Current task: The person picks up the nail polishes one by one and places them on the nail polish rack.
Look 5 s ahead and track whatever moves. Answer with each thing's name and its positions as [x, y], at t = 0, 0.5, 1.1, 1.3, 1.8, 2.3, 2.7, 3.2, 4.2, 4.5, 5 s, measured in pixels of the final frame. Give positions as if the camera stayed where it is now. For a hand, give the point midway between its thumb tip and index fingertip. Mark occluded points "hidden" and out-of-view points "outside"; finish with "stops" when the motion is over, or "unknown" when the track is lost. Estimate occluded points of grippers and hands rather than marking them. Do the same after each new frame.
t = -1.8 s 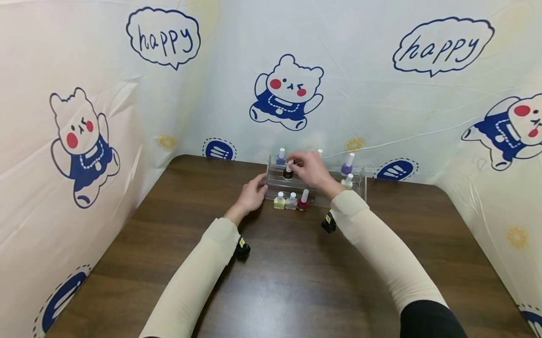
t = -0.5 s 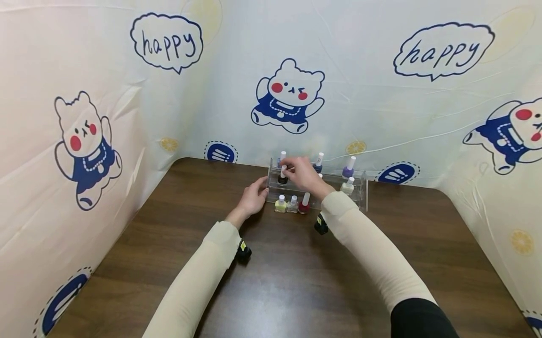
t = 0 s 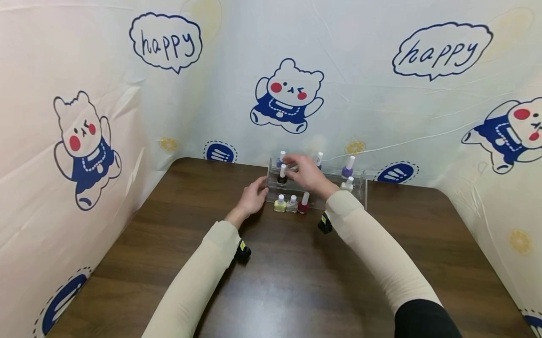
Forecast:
right hand: [275, 165] [287, 164] [297, 168] [299, 170] [305, 177] [307, 185] [303, 191] [297, 194] stops

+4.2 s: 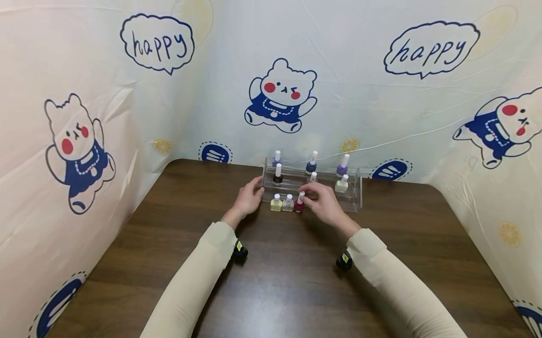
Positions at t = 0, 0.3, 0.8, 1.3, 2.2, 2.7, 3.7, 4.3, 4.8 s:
red nail polish bottle: [300, 204] [299, 204] [300, 204] [304, 202] [308, 199] [314, 196] [329, 194] [335, 195] [338, 197]
right hand: [291, 195] [292, 195] [292, 195] [296, 193] [301, 190] [307, 187] [322, 185] [330, 186] [334, 187]

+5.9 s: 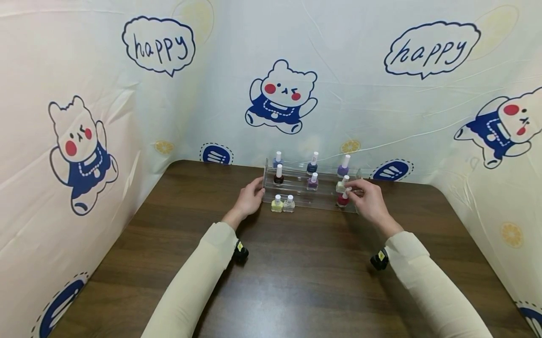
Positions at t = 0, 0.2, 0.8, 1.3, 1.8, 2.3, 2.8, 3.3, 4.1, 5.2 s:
right hand: [339, 189] [338, 189] [338, 189] [338, 187] [339, 187] [341, 188] [343, 188] [338, 188] [319, 194] [301, 195]

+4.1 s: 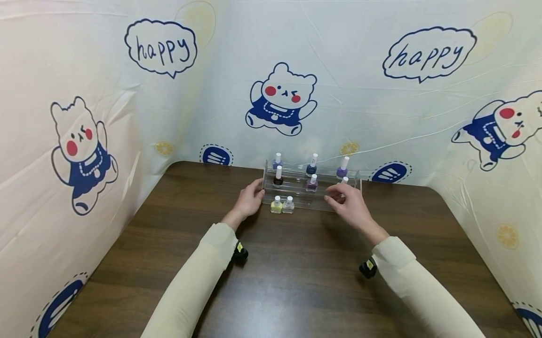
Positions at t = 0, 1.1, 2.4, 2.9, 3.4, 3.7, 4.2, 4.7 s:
clear nail polish bottle: [289, 206] [289, 206] [289, 206] [288, 206] [290, 208] [293, 208] [302, 207] [312, 202]
right hand: [318, 196] [300, 197] [280, 199] [280, 199] [283, 200] [286, 200] [295, 198] [305, 192]

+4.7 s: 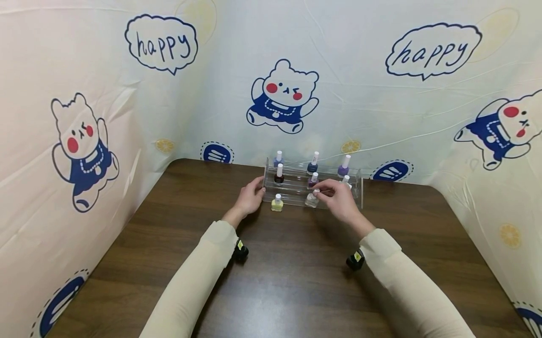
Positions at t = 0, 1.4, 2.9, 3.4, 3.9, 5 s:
right hand: [306, 191] [306, 187] [308, 189] [303, 192] [292, 192] [272, 196]

